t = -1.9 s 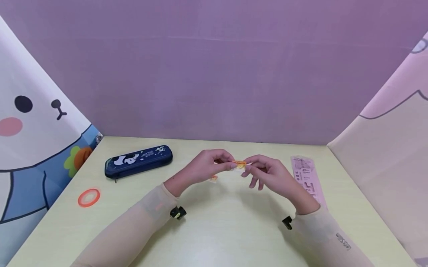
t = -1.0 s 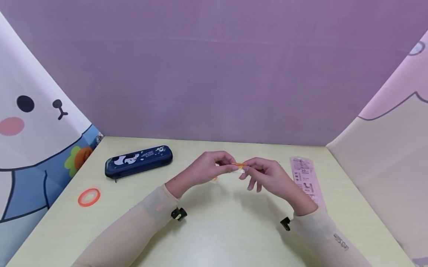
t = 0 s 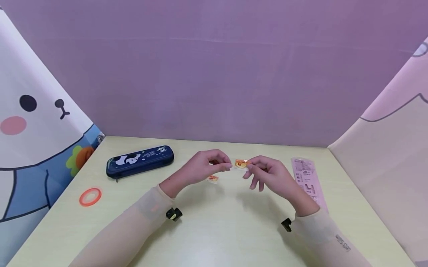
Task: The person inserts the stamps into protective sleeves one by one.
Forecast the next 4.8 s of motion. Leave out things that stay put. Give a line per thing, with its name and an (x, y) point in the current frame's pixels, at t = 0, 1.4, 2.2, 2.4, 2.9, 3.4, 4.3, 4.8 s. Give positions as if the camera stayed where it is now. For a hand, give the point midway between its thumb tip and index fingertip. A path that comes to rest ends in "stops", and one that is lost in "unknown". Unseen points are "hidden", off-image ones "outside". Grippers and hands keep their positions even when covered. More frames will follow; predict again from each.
orange stamp in clear sleeve: (241, 164) (241, 165) (240, 166) (240, 168) (241, 165) (243, 161) (236, 174) (235, 178)
left hand: (230, 167) (232, 168) (232, 169) (233, 170) (232, 168) (234, 165) (229, 176) (227, 179)
right hand: (246, 169) (247, 169) (247, 170) (248, 172) (250, 168) (255, 166) (246, 191) (246, 193)

